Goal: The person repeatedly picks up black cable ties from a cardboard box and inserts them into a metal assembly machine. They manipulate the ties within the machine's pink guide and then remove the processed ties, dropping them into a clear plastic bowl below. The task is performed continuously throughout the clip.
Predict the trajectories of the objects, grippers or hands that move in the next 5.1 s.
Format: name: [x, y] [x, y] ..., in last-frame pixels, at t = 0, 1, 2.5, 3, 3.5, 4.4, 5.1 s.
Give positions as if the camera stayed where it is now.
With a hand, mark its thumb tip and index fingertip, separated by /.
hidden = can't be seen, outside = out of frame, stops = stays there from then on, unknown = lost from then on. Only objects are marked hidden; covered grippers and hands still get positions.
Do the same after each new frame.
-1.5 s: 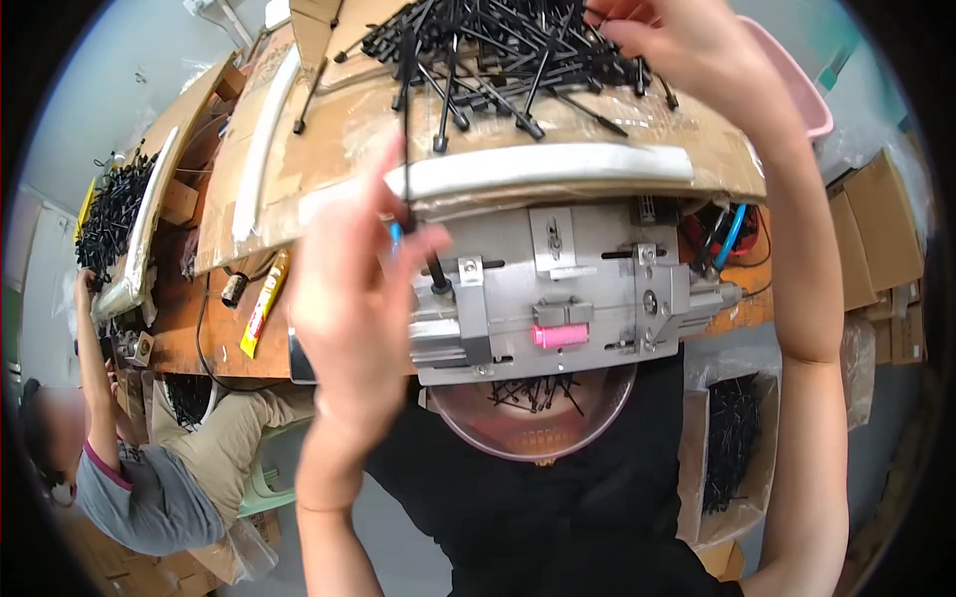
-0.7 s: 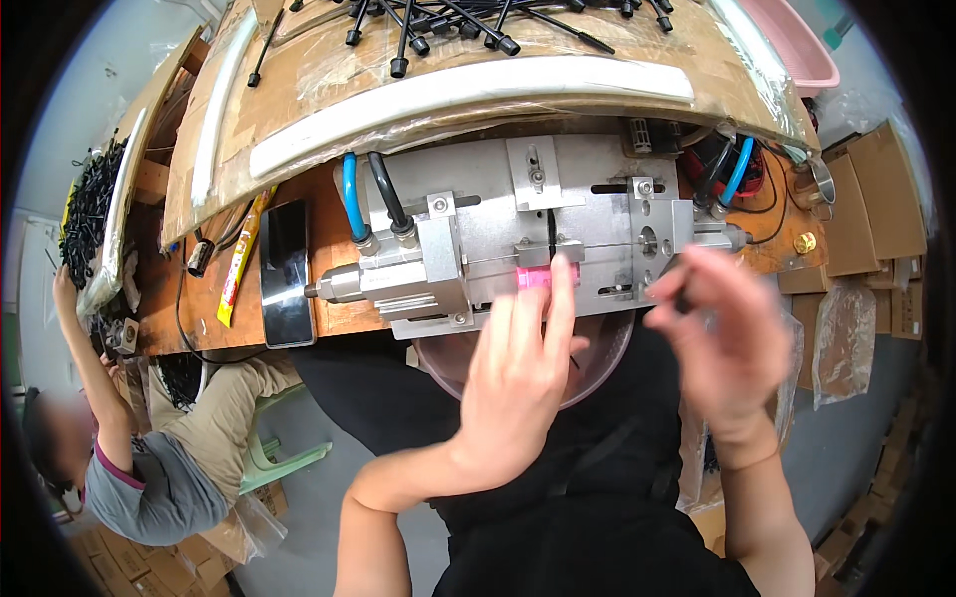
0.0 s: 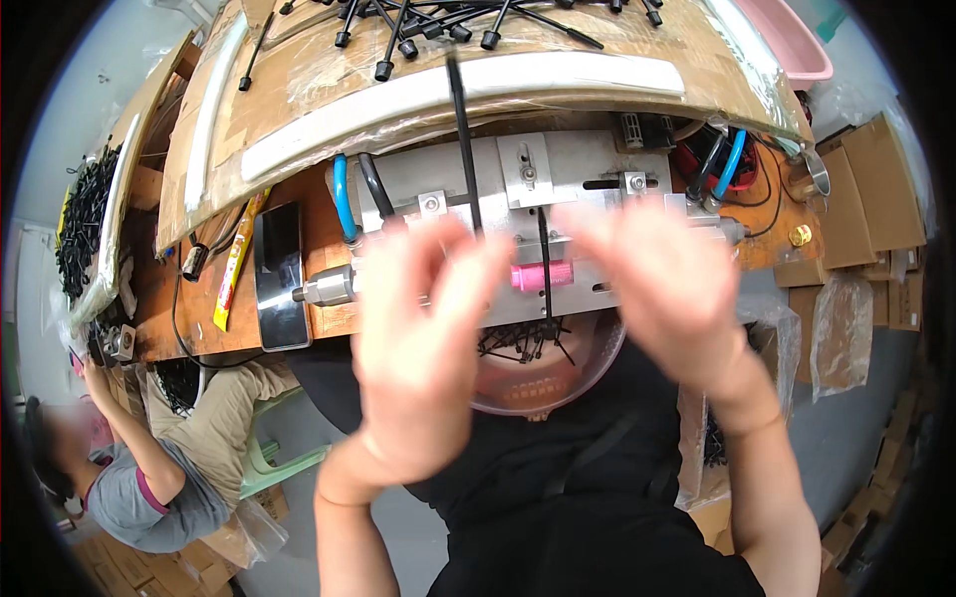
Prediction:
black cable tie: hidden [375, 24] [544, 297] hidden hidden hidden hidden
black cable tie: hidden hidden hidden [453, 34] [379, 47] [548, 295] hidden
black cable tie: hidden hidden hidden hidden outside [623, 253] [548, 275]
left hand: [463, 279]/[498, 245] [345, 55]/[340, 35] [415, 27]/[429, 5] [385, 50]/[404, 39] [380, 169]/[377, 34] [528, 248]/[547, 177] [513, 347]/[534, 278]
right hand: [582, 255]/[566, 204] [568, 340]/[564, 283] outside outside outside [599, 341]/[627, 271] [583, 345]/[617, 262]

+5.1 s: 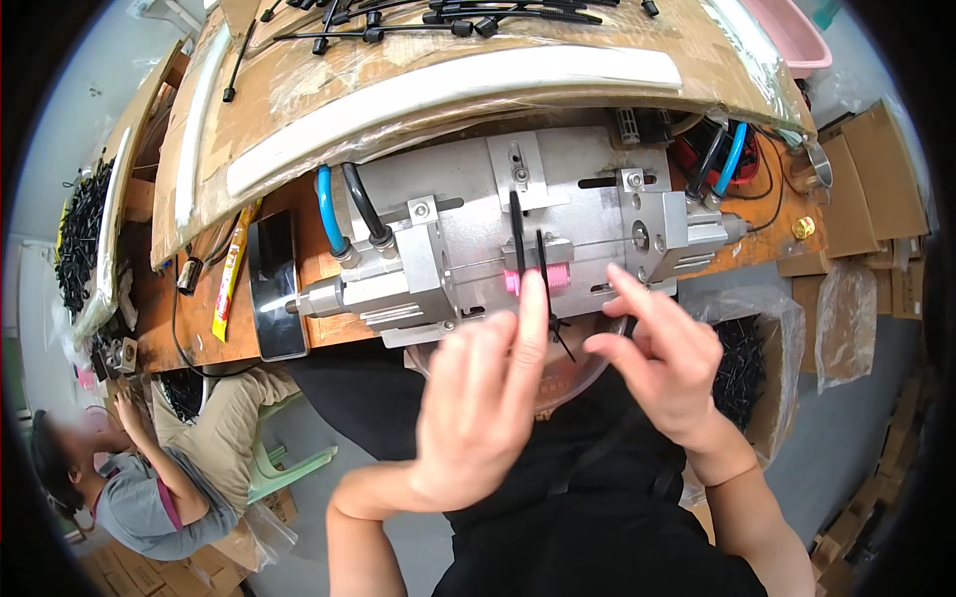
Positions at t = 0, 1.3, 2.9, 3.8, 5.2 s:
black cable tie: hidden hidden [422, 38] [545, 251] [545, 273]
left hand: [511, 351]/[529, 283] [286, 34]/[292, 19] [365, 121]/[398, 57] [537, 333]/[543, 265] [492, 53]/[503, 32]
right hand: [582, 347]/[613, 264] outside outside unknown

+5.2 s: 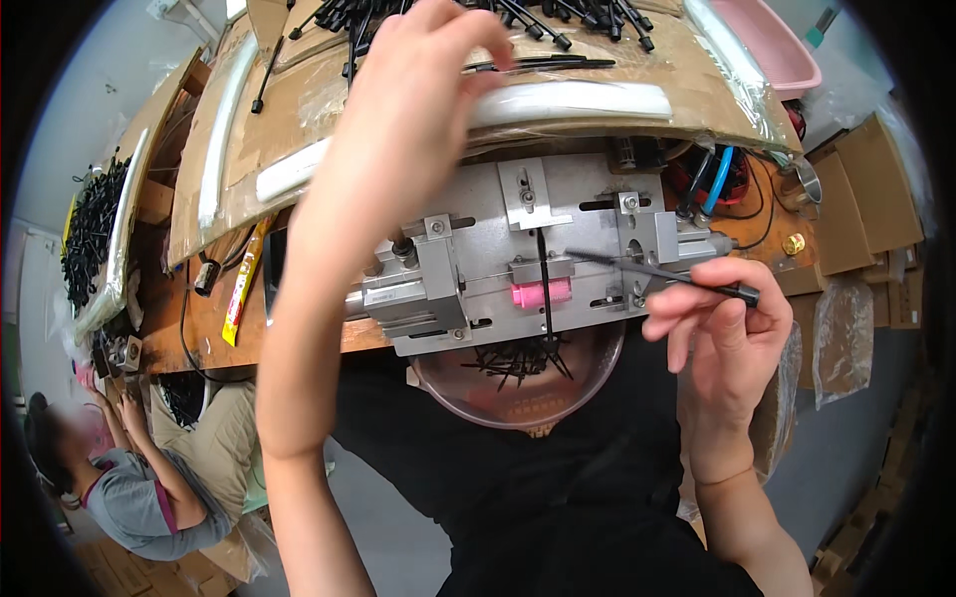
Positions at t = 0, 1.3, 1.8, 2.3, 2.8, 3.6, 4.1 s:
black cable tie: [657, 272] [581, 291] [570, 286] [541, 286] hidden hidden hidden
black cable tie: [523, 63] [551, 280] hidden hidden hidden hidden hidden
black cable tie: hidden hidden [448, 116] [522, 269] [541, 271] hidden hidden
black cable tie: hidden hidden hidden hidden hidden [420, 131] [544, 265]
left hand: [500, 86]/[510, 68] [478, 144]/[494, 104] [454, 187]/[468, 63] [516, 364]/[526, 287] [542, 354]/[550, 282] [438, 256]/[452, 149] [540, 352]/[550, 280]
right hand: [733, 315]/[691, 258] [576, 356]/[581, 300] [565, 352]/[565, 295] [569, 358]/[577, 289] [634, 321]/[641, 268] outside unknown

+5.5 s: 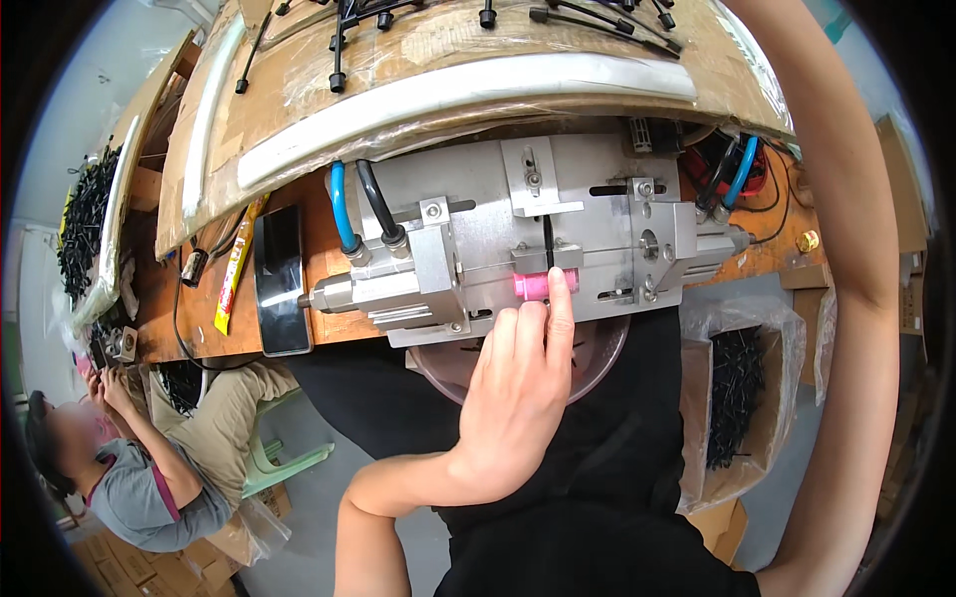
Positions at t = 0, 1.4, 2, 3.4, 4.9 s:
black cable tie: hidden [540, 265] [558, 275] hidden hidden
black cable tie: hidden hidden hidden [552, 265] [563, 287]
black cable tie: hidden hidden hidden [438, 73] [541, 255]
left hand: [543, 349]/[557, 269] [541, 347]/[540, 281] [548, 372]/[537, 296] [533, 356]/[550, 280] [530, 354]/[542, 279]
right hand: outside outside [590, 344]/[607, 286] [798, 41]/[765, 15] outside

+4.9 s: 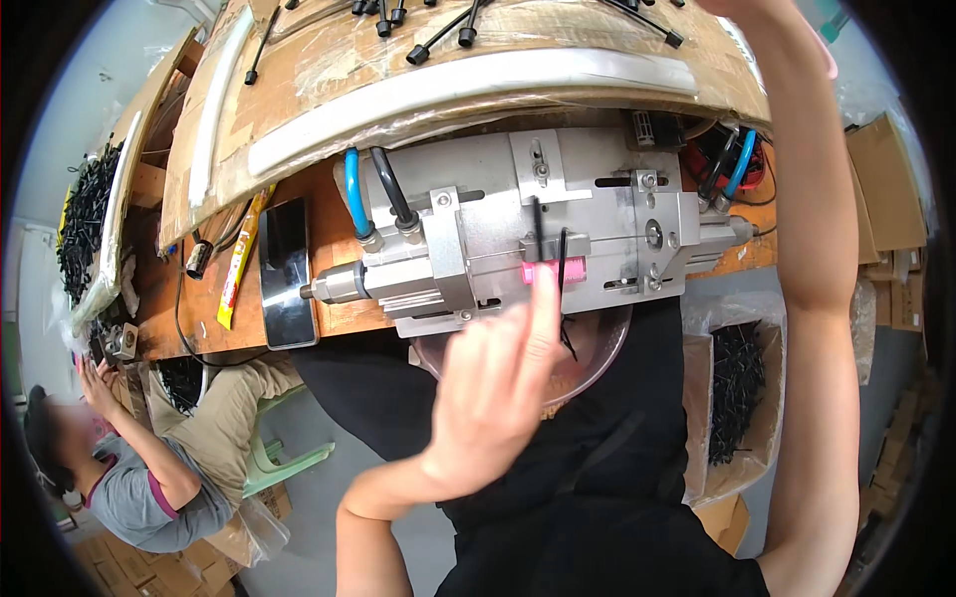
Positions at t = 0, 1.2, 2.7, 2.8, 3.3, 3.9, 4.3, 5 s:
black cable tie: [445, 28] [445, 28] [438, 34] [465, 30] [547, 251] hidden hidden hidden
left hand: [532, 343]/[542, 267] [486, 281]/[507, 212] [409, 90]/[432, 37] [461, 172]/[472, 72] [559, 330]/[557, 258] [608, 0]/outside [426, 56]/[437, 21] [353, 1]/[362, 3]
right hand: outside [618, 189]/[629, 132] [550, 335]/[547, 274] [557, 333]/[557, 272] [632, 305]/[644, 248] [616, 0]/outside outside unknown

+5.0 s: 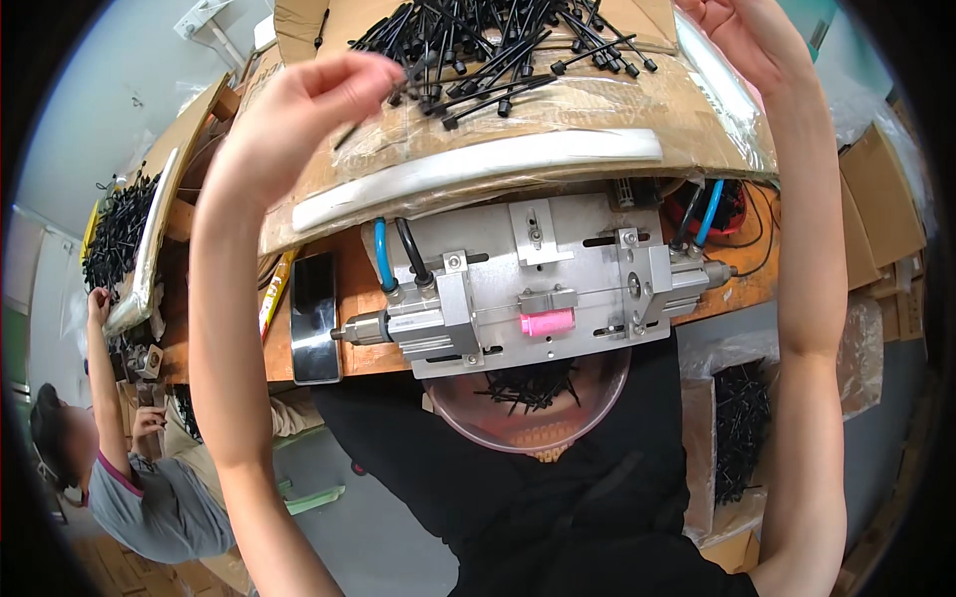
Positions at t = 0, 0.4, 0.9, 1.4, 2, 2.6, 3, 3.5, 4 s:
black cable tie: [414, 72] [494, 214] [553, 299] [534, 318] hidden hidden hidden hidden hidden
black cable tie: hidden hidden [730, 142] [552, 312] [537, 318] hidden hidden hidden hidden
black cable tie: hidden hidden hidden [402, 117] [408, 218] [553, 299] hidden hidden hidden
black cable tie: hidden hidden hidden hidden hidden [724, 91] [551, 323] [541, 320] hidden
black cable tie: hidden hidden hidden hidden hidden [485, 109] [491, 104] [550, 310] hidden
black cable tie: hidden hidden hidden hidden hidden [561, 140] [561, 140] [506, 136] [666, 193]
left hand: [388, 86]/[394, 84] [499, 319]/[503, 249] [540, 380]/[558, 313] [381, 128]/[383, 113] [438, 301]/[430, 267] [551, 375]/[556, 313] [453, 138]/[461, 129] [552, 388]/[553, 326] [538, 317]/[548, 247]
right hand: outside [768, 27]/[730, 18] [742, 222]/[734, 174] [555, 376]/[554, 323] [442, 100]/[436, 69] [729, 117]/[722, 93] [561, 381]/[555, 330] [526, 113]/[513, 95] [648, 315]/[654, 241]

